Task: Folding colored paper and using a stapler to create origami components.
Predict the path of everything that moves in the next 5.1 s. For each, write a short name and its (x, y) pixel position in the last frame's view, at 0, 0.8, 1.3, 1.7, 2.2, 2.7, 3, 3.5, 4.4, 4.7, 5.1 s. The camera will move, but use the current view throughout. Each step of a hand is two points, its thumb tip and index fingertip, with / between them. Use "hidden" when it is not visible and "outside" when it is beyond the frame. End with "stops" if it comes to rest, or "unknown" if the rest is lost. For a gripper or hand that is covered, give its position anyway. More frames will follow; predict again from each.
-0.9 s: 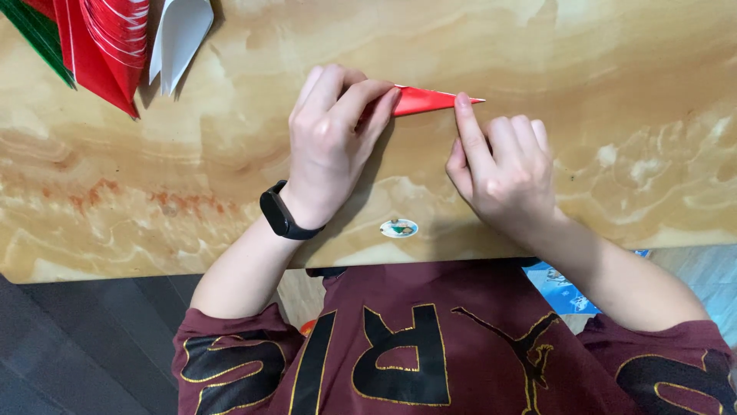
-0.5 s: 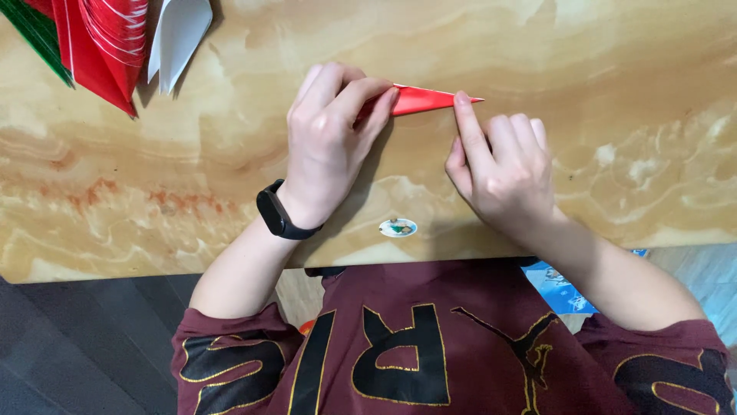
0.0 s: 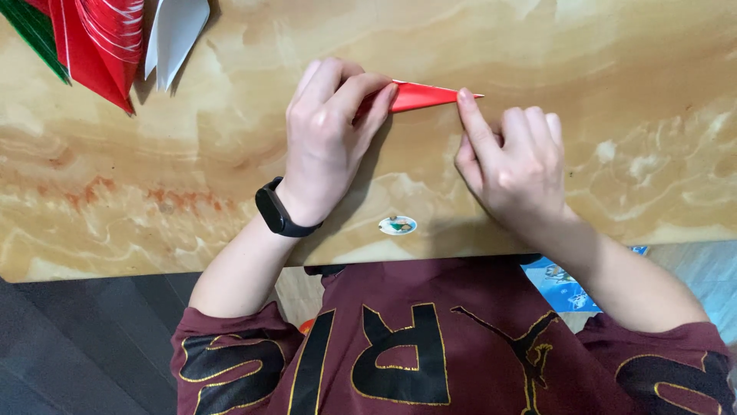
folded red paper triangle: (415, 96) (407, 95) (387, 84) (389, 84) (390, 77) (390, 72) (385, 72) (390, 70) (392, 71) (402, 77) (426, 41)
left hand: (392, 89)/(386, 83) (393, 104)/(391, 80) (406, 150)/(400, 95) (404, 149)/(402, 87) (443, 172)/(417, 91) (386, 142)/(360, 64) (369, 86)/(333, 31) (388, 88)/(367, 39) (380, 71)/(386, 21) (389, 68)/(384, 33) (378, 74)/(370, 45)
right hand: (473, 128)/(463, 88) (483, 127)/(473, 90) (463, 131)/(465, 85) (426, 150)/(417, 91) (432, 148)/(442, 88) (452, 133)/(443, 86) (446, 134)/(438, 86) (441, 122)/(439, 67) (417, 71)/(411, 35) (416, 77)/(413, 56) (419, 78)/(421, 77)

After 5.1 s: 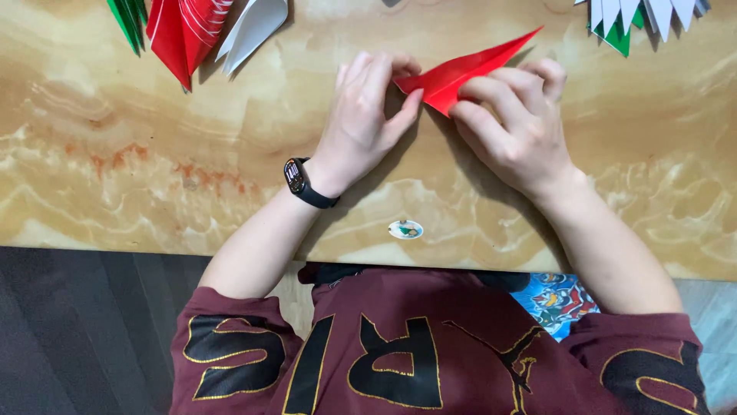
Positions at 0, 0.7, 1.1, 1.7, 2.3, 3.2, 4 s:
left hand: (416, 96)/(417, 71) (431, 121)/(437, 90) (438, 129)/(450, 88) (434, 135)/(447, 89) (430, 134)/(444, 92) (428, 131)/(438, 92) (434, 129)/(443, 83)
right hand: (449, 104)/(454, 101) (469, 96)/(472, 87) (465, 91)/(469, 80) (467, 129)/(460, 92) (465, 130)/(460, 89) stops

